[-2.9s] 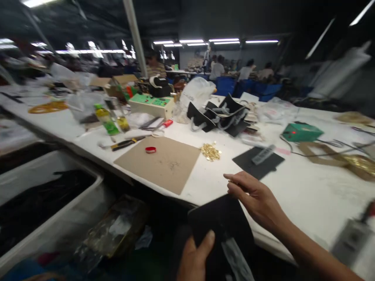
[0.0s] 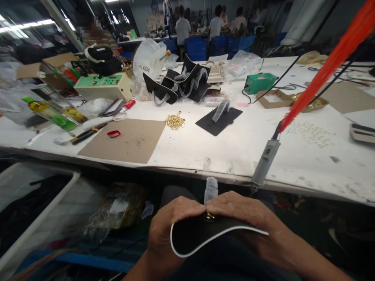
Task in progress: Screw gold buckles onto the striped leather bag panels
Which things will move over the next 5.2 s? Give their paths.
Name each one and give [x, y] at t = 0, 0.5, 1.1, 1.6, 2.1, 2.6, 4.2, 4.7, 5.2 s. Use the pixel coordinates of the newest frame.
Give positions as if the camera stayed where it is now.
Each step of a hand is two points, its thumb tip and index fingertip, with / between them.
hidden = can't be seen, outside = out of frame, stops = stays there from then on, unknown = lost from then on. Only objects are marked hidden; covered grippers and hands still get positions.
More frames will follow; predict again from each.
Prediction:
striped leather bag panel with wrapped handle: [211, 233] [205, 215] [207, 189] [210, 195] [211, 176] [210, 170] [208, 197] stops
gold buckle: [210, 215] [205, 201] hidden hidden hidden hidden hidden hidden hidden
left hand: [205, 229]/[203, 212] [203, 214]/[205, 203] [202, 162]/[202, 156] [202, 154]/[199, 149] [207, 158]/[203, 154] [205, 158]/[202, 154] [207, 164]/[205, 158] stops
right hand: [227, 233]/[209, 214] [217, 215]/[204, 199] [206, 161]/[207, 162] [207, 160]/[210, 161] [208, 155]/[210, 149] [324, 145]/[320, 143] [250, 160]/[254, 161] [202, 158]/[204, 162] [202, 159]/[206, 161]

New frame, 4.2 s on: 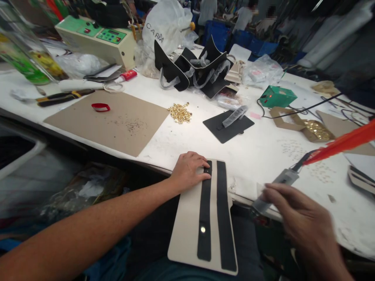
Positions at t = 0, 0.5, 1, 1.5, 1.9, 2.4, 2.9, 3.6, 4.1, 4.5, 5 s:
gray electric screwdriver: [278, 186] [278, 186] [278, 186] [278, 186] [271, 187] [257, 146] [243, 145] [238, 146] [233, 150] [280, 183] [305, 216]
right hand: [267, 191]/[269, 190] [207, 169]/[207, 174] [207, 170]/[209, 172] [244, 178]/[246, 180] [255, 187]/[259, 185] [230, 141]/[230, 140] [217, 145]/[219, 151] [208, 152]/[213, 162] [208, 153]/[208, 154] [265, 186]/[263, 181] [253, 232]/[268, 221]

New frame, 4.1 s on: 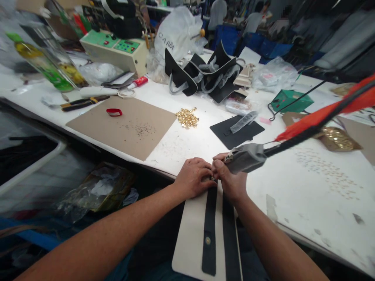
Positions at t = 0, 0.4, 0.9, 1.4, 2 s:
striped leather bag panel with wrapped handle: [208, 228] [208, 220] [210, 221] [237, 185] [214, 183]
gray electric screwdriver: [241, 160] [290, 196] [316, 228] stops
gold buckle: hidden hidden hidden [264, 141] [212, 148]
left hand: [216, 183]/[214, 177] [214, 182]/[216, 174] [215, 184]/[217, 176] [201, 170]/[218, 180] [214, 181]/[214, 178]
right hand: [214, 161]/[215, 162] [276, 200]/[274, 193] [262, 249]/[280, 239] unknown

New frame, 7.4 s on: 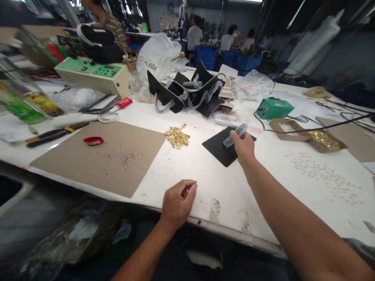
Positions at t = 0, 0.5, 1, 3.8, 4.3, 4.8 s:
striped leather bag panel with wrapped handle: [227, 145] [218, 211] [198, 201] hidden hidden hidden
thin metal hand tool: hidden hidden hidden [27, 131] [99, 103] [186, 130]
left hand: [194, 187]/[195, 186] [184, 182]/[189, 188] [177, 185]/[184, 176] unknown
right hand: [231, 132]/[234, 134] [231, 176]/[225, 177] unknown

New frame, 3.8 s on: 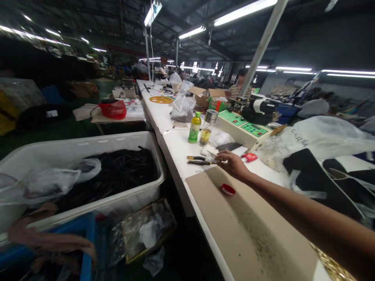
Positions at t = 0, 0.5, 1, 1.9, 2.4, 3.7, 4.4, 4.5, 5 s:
thin metal hand tool: [213, 155] [324, 189] outside outside outside outside outside stops
right hand: [217, 163]/[214, 161] [348, 202]/[337, 197] outside outside outside outside outside outside outside

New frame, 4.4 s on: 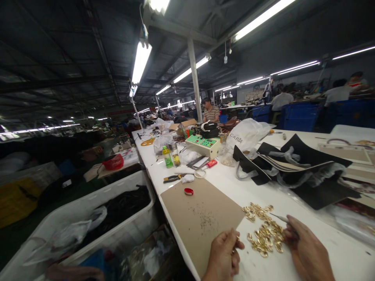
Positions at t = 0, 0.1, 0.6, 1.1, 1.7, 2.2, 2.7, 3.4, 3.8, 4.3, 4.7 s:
thin metal hand tool: [281, 219] [281, 218] [282, 219] [269, 216] [209, 186] [199, 187] [196, 190] [194, 191] [195, 195] [199, 191] [208, 215]
small bunch of gold buckles: [237, 239] [238, 242] [233, 242] [219, 238] [203, 225] [191, 221] [190, 220] [190, 225] [191, 224] [194, 223] [201, 225]
left hand: [233, 228]/[237, 238] [236, 231]/[238, 242] [240, 243]/[234, 240] [217, 231]/[216, 230] [200, 216]/[203, 225] [198, 215]/[197, 218] [195, 214]/[194, 216] [198, 217]/[199, 220] [201, 224]/[203, 223] [198, 219]/[200, 221] [204, 226]/[205, 226]
right hand: [286, 218]/[288, 218] [287, 218]/[288, 218] [287, 219]/[288, 219] [274, 216]/[274, 215] [213, 182]/[213, 182] [197, 184]/[199, 185] [193, 187]/[195, 188] [193, 187]/[195, 188] [195, 193]/[198, 192] [200, 188]/[204, 192] [212, 208]/[213, 212]

